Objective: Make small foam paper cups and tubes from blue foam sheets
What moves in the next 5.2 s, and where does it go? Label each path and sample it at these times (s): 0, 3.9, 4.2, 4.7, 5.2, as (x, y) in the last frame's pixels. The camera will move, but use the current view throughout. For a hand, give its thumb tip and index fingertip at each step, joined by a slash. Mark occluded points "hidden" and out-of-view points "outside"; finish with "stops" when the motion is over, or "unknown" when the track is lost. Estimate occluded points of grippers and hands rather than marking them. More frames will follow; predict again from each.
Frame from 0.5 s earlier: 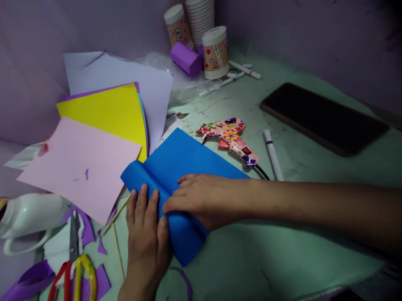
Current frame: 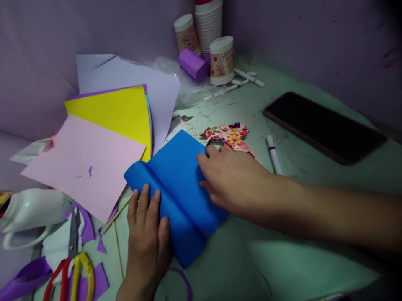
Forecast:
blue foam sheet: (180, 191) (173, 206) (133, 193) (99, 209) (83, 186)
left hand: (162, 215)/(160, 190) (157, 218)/(122, 201) (120, 243)/(105, 235) (64, 267)/(49, 231) (44, 244)/(73, 202)
right hand: (207, 179)/(206, 168) (200, 200)/(197, 183) (174, 194)/(172, 136) unknown

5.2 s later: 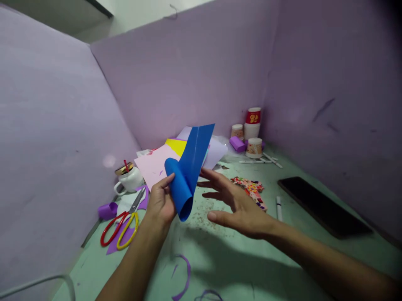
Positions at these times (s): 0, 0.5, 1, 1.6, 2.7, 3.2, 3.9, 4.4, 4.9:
blue foam sheet: (190, 167) (197, 164) (191, 170) (187, 194) (187, 205) (189, 201) (186, 198) (189, 202) (196, 233)
left hand: (176, 176)/(180, 172) (184, 175)/(181, 167) (188, 211)/(185, 191) (193, 222)/(194, 206) (161, 196)/(156, 189) (166, 202)/(164, 202) (164, 205)/(160, 212) (165, 201)/(162, 206) (186, 188)/(187, 186)
right hand: (208, 215)/(201, 168) (212, 202)/(202, 194) (210, 196)/(203, 199) (203, 212)/(197, 209) (212, 215)/(208, 221) (226, 205)/(216, 206) (190, 220)/(184, 217) (223, 179)/(229, 166) (222, 226)/(214, 223)

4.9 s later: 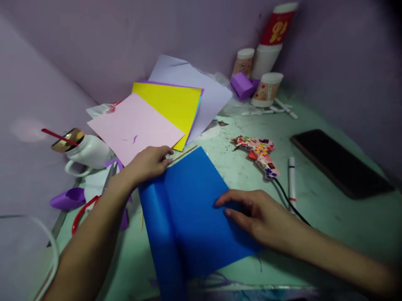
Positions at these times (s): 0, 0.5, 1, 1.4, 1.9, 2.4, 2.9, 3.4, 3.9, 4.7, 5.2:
blue foam sheet: (192, 217) (202, 216) (199, 218) (194, 220) (198, 224) (198, 223) (195, 225) (193, 227) (192, 231) stops
floral hot glue gun: (258, 151) (258, 151) (258, 151) (258, 151) (261, 148) (279, 132) (230, 178) (210, 209) (206, 212) (204, 213) (200, 215)
left hand: (171, 161)/(173, 156) (173, 159)/(171, 155) (175, 223)/(164, 200) (170, 223)/(159, 201) (170, 226)/(160, 202) (171, 226)/(161, 203) (170, 225)/(161, 203) (170, 226)/(164, 205) (167, 227)/(166, 207) (166, 228)/(172, 220) (166, 228)/(171, 220)
right hand: (225, 209)/(213, 203) outside outside/(176, 284) (260, 209)/(248, 197) (254, 164)/(274, 169) (267, 166)/(264, 158) (234, 206)/(216, 177) (216, 225)/(197, 212) (212, 226)/(193, 216) (208, 229)/(191, 220) (202, 231)/(188, 221)

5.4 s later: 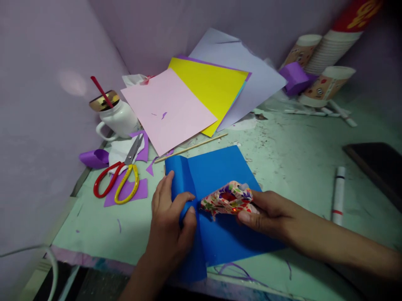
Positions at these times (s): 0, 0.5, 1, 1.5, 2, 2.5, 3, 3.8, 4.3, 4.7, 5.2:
blue foam sheet: (220, 219) (219, 219) (220, 217) (219, 215) (218, 214) (218, 214) (218, 214) (218, 215) (217, 215) (218, 215) (223, 208)
floral hot glue gun: (229, 200) (226, 198) (223, 191) (218, 179) (211, 169) (208, 161) (205, 156) (203, 150) (207, 148) (214, 151) (268, 137)
left hand: (187, 208)/(193, 200) (185, 208)/(190, 202) (186, 208)/(191, 202) (185, 209)/(190, 203) (185, 209)/(191, 202) (186, 210)/(191, 202) (185, 209)/(191, 202) (186, 210)/(191, 202) (186, 208)/(192, 202) (186, 207)/(191, 199) (188, 204)/(190, 181)
right hand: (235, 214)/(214, 200) (231, 211)/(211, 197) (227, 206)/(211, 193) (219, 195)/(208, 186) (213, 183)/(204, 175) (206, 172)/(200, 169) (207, 168)/(204, 168) (205, 164)/(203, 162) (207, 161)/(208, 161) (214, 161)/(216, 164) (265, 142)/(264, 149)

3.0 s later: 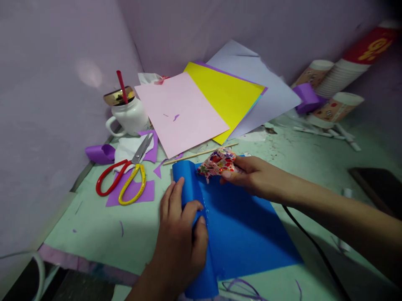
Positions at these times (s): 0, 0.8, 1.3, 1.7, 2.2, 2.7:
floral hot glue gun: (219, 164) (216, 157) (220, 156) (228, 159) (279, 151) (226, 174)
left hand: (195, 217)/(201, 210) (196, 218)/(201, 210) (196, 216)/(202, 210) (196, 215)/(200, 207) (198, 212)/(202, 188) (197, 215)/(202, 192)
right hand: (222, 177)/(217, 176) (219, 172)/(215, 169) (222, 170)/(221, 169) (231, 170)/(231, 173) (281, 156)/(278, 163) (232, 185)/(228, 176)

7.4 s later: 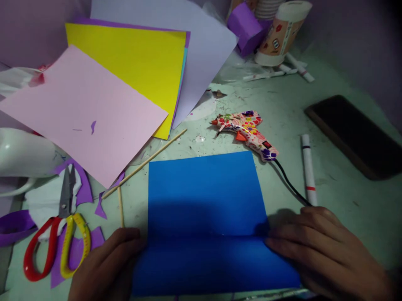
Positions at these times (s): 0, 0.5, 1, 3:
blue foam sheet: (209, 227) (209, 221) (207, 221) (210, 212)
left hand: (136, 255)/(146, 247) (142, 237)/(149, 239) (141, 238)/(151, 237) (142, 241)/(147, 235)
right hand: (294, 253)/(265, 245) (277, 226)/(266, 225) unknown

